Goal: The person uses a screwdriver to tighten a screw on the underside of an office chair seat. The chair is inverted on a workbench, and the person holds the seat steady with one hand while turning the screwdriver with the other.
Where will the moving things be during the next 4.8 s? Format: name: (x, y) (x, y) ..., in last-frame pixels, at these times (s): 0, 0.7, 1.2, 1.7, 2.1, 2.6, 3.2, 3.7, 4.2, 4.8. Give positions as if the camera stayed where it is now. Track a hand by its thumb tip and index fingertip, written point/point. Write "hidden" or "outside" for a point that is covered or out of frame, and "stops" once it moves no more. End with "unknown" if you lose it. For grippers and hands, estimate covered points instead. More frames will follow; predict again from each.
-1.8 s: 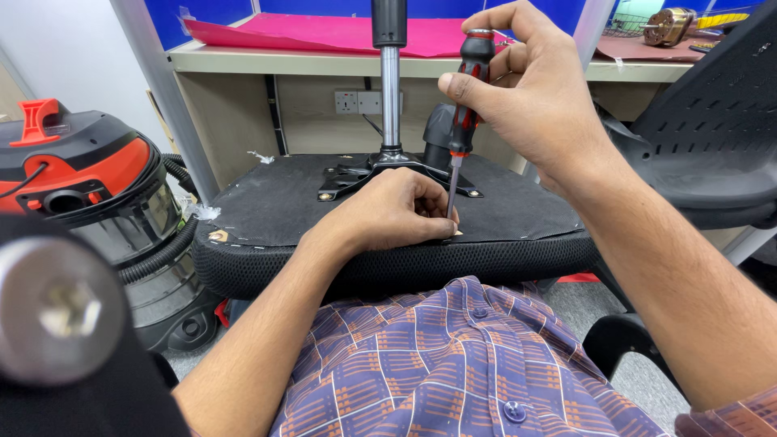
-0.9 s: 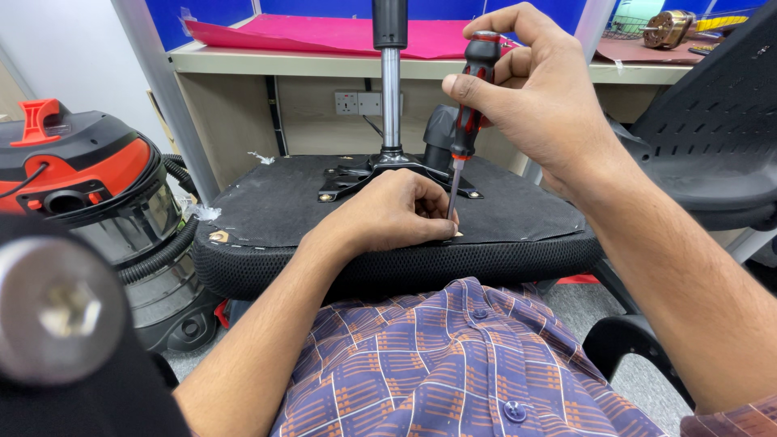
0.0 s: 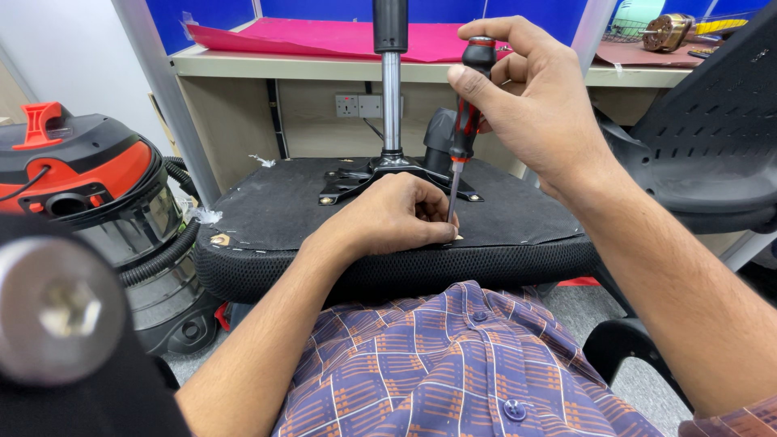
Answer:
right hand: (455, 78)/(460, 38) (459, 79)/(464, 38) (460, 81)/(463, 38) (458, 80)/(461, 37) (459, 78)/(462, 38) (457, 77)/(460, 37) (450, 79)/(454, 28) (446, 85)/(439, 36) (468, 59)/(462, 33) (478, 50)/(471, 42)

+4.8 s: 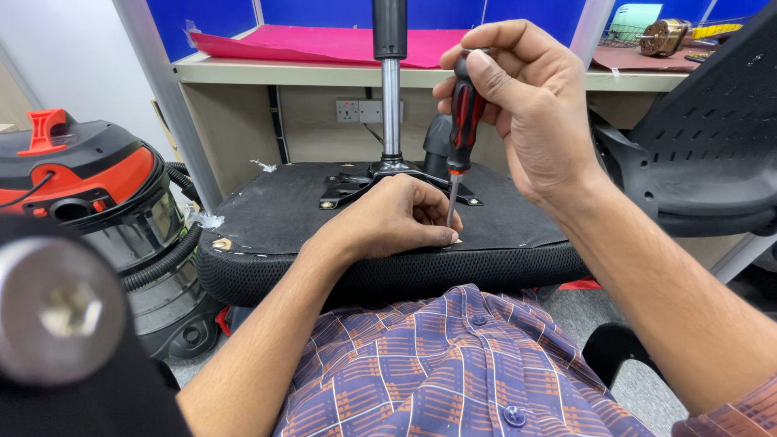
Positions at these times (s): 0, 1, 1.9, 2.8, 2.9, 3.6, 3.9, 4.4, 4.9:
red and black screwdriver: (461, 142) (466, 137) (474, 135) (475, 139) (477, 137) (468, 135) (478, 134) (468, 135) (471, 133)
right hand: (474, 58)/(468, 50) (470, 49)/(471, 42) (479, 39)/(484, 33) (475, 49)/(489, 50) (480, 43)/(487, 41) (467, 44)/(477, 45) (491, 47)/(498, 29) (473, 48)/(481, 28) (472, 48)/(476, 35)

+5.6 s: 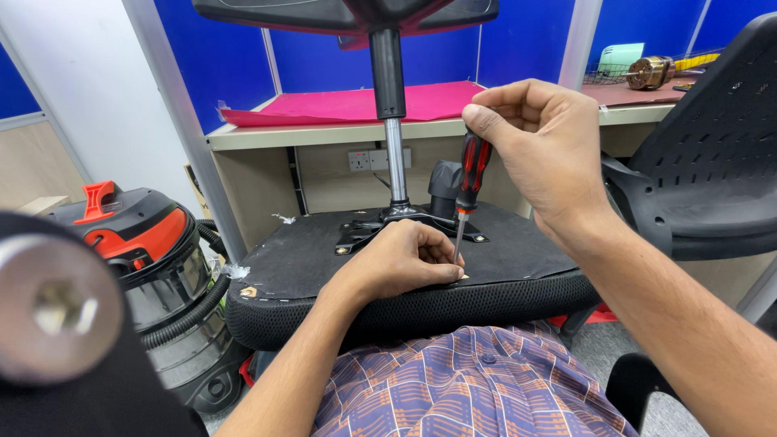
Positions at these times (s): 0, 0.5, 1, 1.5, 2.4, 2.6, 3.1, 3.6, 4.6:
right hand: (468, 109)/(470, 104) (458, 119)/(467, 91) (470, 113)/(475, 96) (471, 106)/(480, 99) (465, 117)/(478, 113) (483, 112)/(481, 103) (483, 109)/(479, 102) (475, 113)/(474, 98) (468, 115)/(473, 103)

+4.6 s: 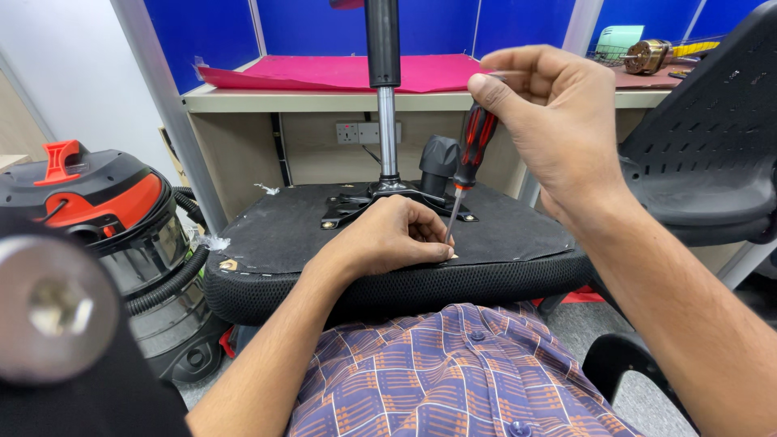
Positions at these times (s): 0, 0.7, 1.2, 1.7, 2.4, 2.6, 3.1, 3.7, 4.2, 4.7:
right hand: (472, 78)/(477, 66) (472, 82)/(469, 76) (467, 85)/(468, 79) (470, 81)/(471, 71) (460, 84)/(469, 76) (472, 81)/(476, 67) (477, 81)/(484, 50) (477, 75)/(473, 70) (475, 74)/(472, 64) (476, 82)/(483, 67)

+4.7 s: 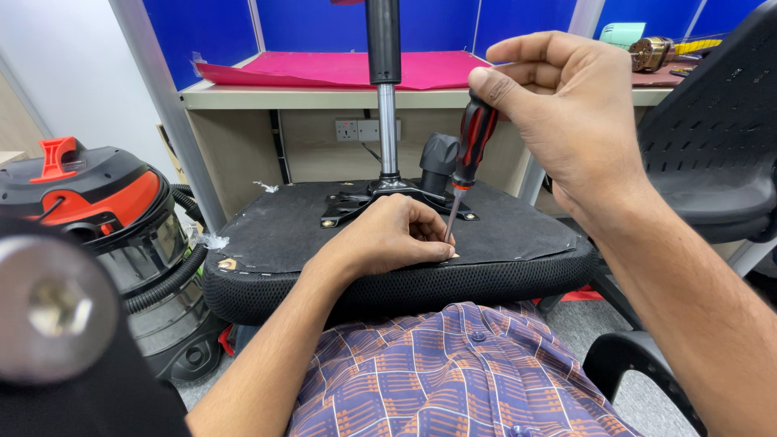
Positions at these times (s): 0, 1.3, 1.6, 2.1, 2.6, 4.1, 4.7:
right hand: (480, 79)/(487, 64) (481, 76)/(473, 64) (462, 82)/(466, 73) (464, 81)/(455, 65) (447, 83)/(444, 66) (476, 81)/(478, 50) (470, 79)/(464, 68)

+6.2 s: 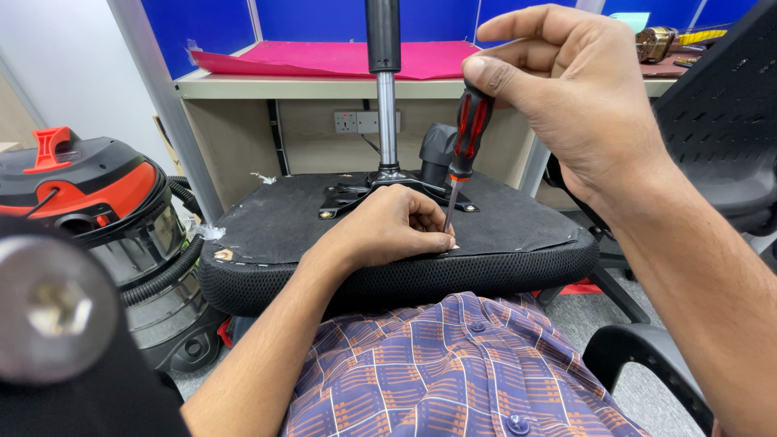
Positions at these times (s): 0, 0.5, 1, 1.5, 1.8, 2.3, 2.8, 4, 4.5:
right hand: (481, 70)/(485, 44) (469, 68)/(469, 52) (463, 76)/(471, 64) (461, 74)/(456, 58) (459, 75)/(453, 60) (472, 65)/(465, 53) (464, 68)/(458, 52) (477, 57)/(472, 49) (474, 61)/(469, 49)

